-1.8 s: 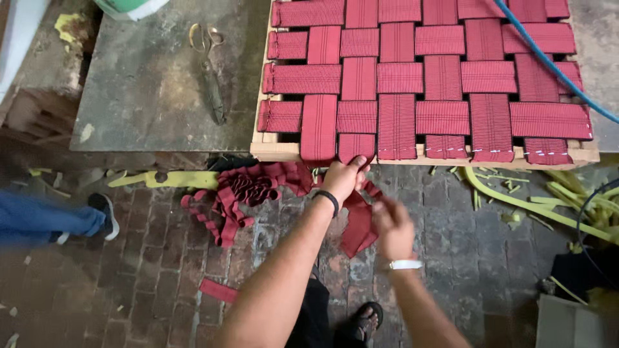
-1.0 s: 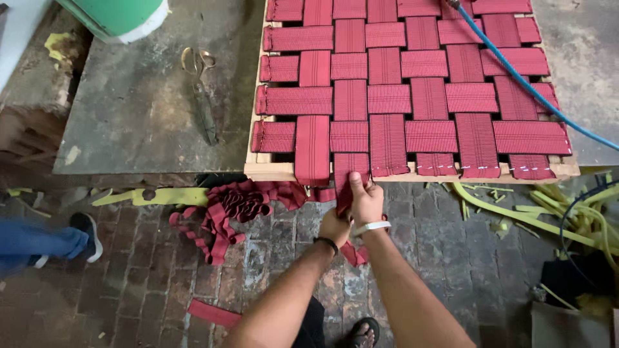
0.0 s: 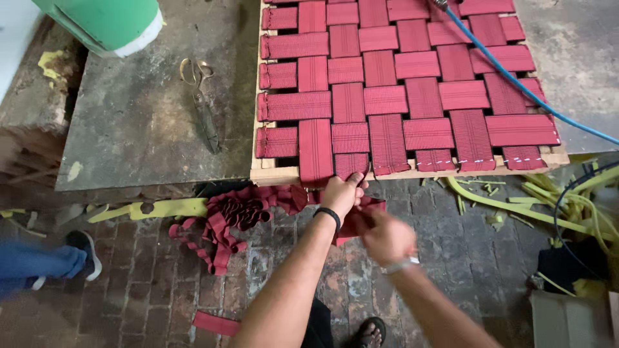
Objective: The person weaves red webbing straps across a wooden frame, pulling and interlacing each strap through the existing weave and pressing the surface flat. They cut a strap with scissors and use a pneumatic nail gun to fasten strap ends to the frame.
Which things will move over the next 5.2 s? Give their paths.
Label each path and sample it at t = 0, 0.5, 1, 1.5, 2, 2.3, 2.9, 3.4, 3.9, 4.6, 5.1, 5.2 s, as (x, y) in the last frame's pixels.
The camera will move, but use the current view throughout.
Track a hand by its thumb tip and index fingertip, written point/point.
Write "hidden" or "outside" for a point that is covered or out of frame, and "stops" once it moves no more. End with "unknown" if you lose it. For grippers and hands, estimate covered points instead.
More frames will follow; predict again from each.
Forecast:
blue pneumatic nail gun: hidden outside outside outside (411, 9) (410, 102) (413, 209) (398, 204) (372, 198) (393, 193) (422, 140) (421, 117)
left hand: (360, 173)/(365, 187) (355, 173)/(355, 185) (357, 178)/(357, 193) (365, 218)/(364, 229) (367, 226)/(366, 234) (370, 218)/(368, 224) (369, 201)/(370, 216) (373, 201)/(373, 218) (377, 219)/(372, 213) (376, 203)/(380, 215) (358, 223)/(353, 217) (334, 223)/(332, 231)
right hand: (358, 221)/(367, 215) (375, 165)/(369, 117) (368, 171)/(368, 119) (395, 53)/(421, 3) (394, 43)/(425, 15) (413, 121)/(430, 97) (403, 229)/(413, 238) (388, 226)/(387, 217) (369, 225)/(373, 222) (385, 221)/(382, 212) (424, 174)/(436, 162) (420, 148)/(433, 116)

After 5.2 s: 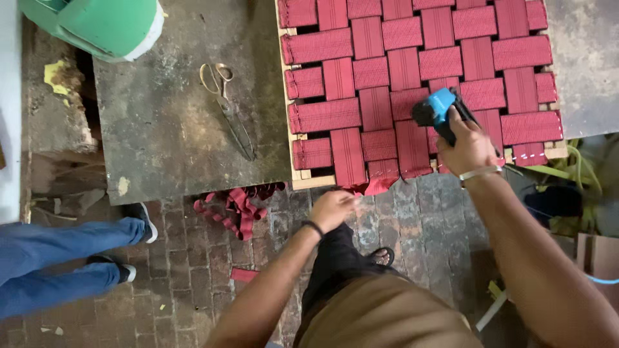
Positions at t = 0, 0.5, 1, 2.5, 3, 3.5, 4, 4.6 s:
left hand: (356, 202)/(353, 206) (355, 198)/(344, 197) (349, 201)/(344, 197) (352, 211)/(356, 219) (342, 189)/(341, 189) (343, 160)/(354, 165) (355, 164)/(357, 172) (352, 168)/(358, 183)
right hand: (437, 136)/(451, 105) (394, 210)/(390, 201) (351, 158)/(353, 173) (370, 154)/(374, 171) (347, 156)/(350, 175) (346, 192)/(341, 205) (363, 203)/(370, 179) (369, 169)/(345, 119)

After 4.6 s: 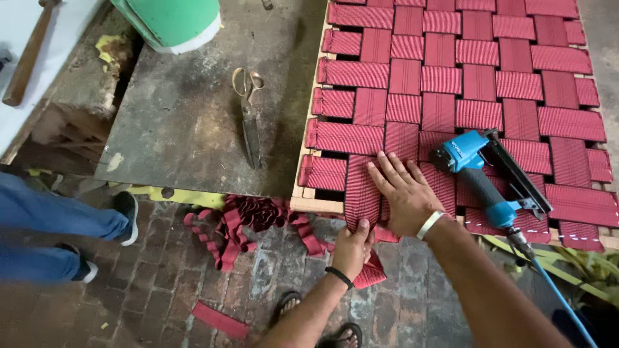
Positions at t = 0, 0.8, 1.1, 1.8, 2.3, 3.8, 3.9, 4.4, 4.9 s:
blue pneumatic nail gun: (486, 174) (486, 174) (477, 183) (419, 275) (398, 269) (420, 234) (414, 205) (347, 102) (295, 77)
red webbing strap: (363, 191) (364, 200) (368, 207) (372, 210) (376, 209) (360, 186) stops
left hand: (364, 220)/(367, 239) (367, 238)/(361, 251) (374, 248)/(368, 261) (389, 255)/(382, 263) (385, 252)/(383, 248) (335, 245)/(334, 245) (343, 226)/(343, 205) (306, 146)/(286, 133) (176, 48)/(182, 49)
right hand: (383, 222)/(368, 161) (432, 224)/(453, 184) (454, 218)/(491, 182) (405, 291)/(423, 302) (385, 285)/(400, 293) (407, 241)/(407, 239) (402, 209)/(405, 201) (348, 114)/(342, 112) (307, 84)/(310, 74)

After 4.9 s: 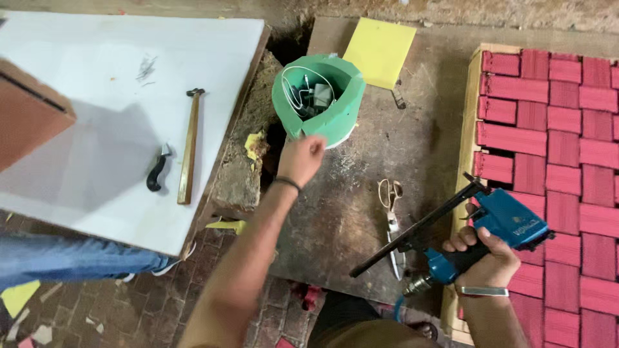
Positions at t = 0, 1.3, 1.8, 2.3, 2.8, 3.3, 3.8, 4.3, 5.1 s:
blue pneumatic nail gun: (479, 232) (491, 298) (483, 291) (469, 271) (458, 263) (443, 258) (443, 272) (443, 272) (499, 326)
thin white cable: (308, 89) (312, 86) (331, 94) (313, 80) (313, 80) (313, 80) (335, 76) (321, 105) (307, 104)
strip of metal staples: hidden hidden hidden hidden hidden (339, 98) (372, 104) (385, 150) (384, 156)
strip of metal staples: hidden hidden hidden hidden hidden (342, 77) (366, 91) (397, 125) (397, 125)
left hand: (320, 148)/(323, 147) (306, 58)/(302, 47) (319, 88)/(319, 83) (329, 105)/(324, 101) (334, 112)/(334, 109) (339, 92)/(339, 80) (354, 93)/(363, 63) (307, 85)/(310, 82) (381, 170)/(382, 165)
right hand: (484, 232)/(472, 207) (489, 299)/(483, 284) (479, 291)/(473, 287) (464, 271)/(455, 259) (447, 260)/(445, 244) (434, 253)/(433, 237) (437, 265)/(436, 249) (435, 265)/(435, 250) (493, 335)/(488, 306)

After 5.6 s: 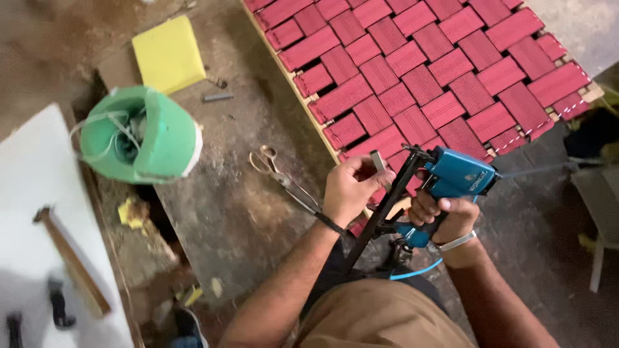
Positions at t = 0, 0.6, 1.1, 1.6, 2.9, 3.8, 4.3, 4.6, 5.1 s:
blue pneumatic nail gun: (437, 189) (508, 204) (484, 211) (464, 197) (462, 210) (504, 148) (479, 37) (500, 30) (500, 30)
left hand: (391, 173)/(383, 168) (392, 214)/(413, 219) (413, 206)/(420, 208) (412, 192)/(409, 199) (412, 197)/(409, 201) (392, 158)/(383, 147) (387, 157)/(363, 128) (376, 166)/(359, 134) (360, 182)/(353, 180)
right hand: (447, 203)/(424, 176) (502, 211)/(483, 205) (465, 218)/(460, 212) (452, 205)/(456, 210) (451, 223)/(463, 230) (505, 185)/(504, 140) (468, 72)/(465, 40) (443, 79)/(435, 56) (387, 165)/(353, 121)

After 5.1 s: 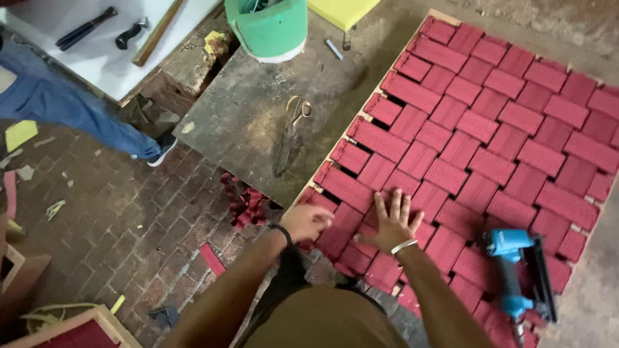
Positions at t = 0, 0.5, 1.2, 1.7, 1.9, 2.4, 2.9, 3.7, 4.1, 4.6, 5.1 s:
brass-handled scissors: (290, 130) (290, 130) (315, 199) (366, 344) outside (433, 340) (394, 292) (374, 286) (378, 290) (372, 282) (358, 273)
red webbing strap: (354, 261) (354, 261) (354, 261) (354, 261) (354, 261) (356, 269) (357, 266) (357, 266) (367, 252) stops
left hand: (327, 225)/(328, 219) (299, 162)/(286, 141) (303, 221)/(303, 211) (341, 326)/(352, 319) (358, 324)/(368, 320) (353, 272)/(346, 262) (351, 277)/(346, 265) (349, 278)/(342, 266) (322, 252)/(320, 242) (328, 256)/(328, 254) (326, 258)/(326, 254)
right hand: (353, 241)/(377, 193) (367, 267)/(398, 245) (393, 306)/(413, 297) outside/(387, 339) outside outside (414, 314)/(431, 321) (390, 306)/(402, 308) (393, 310)/(411, 314) (388, 304)/(404, 305) (373, 293)/(395, 298)

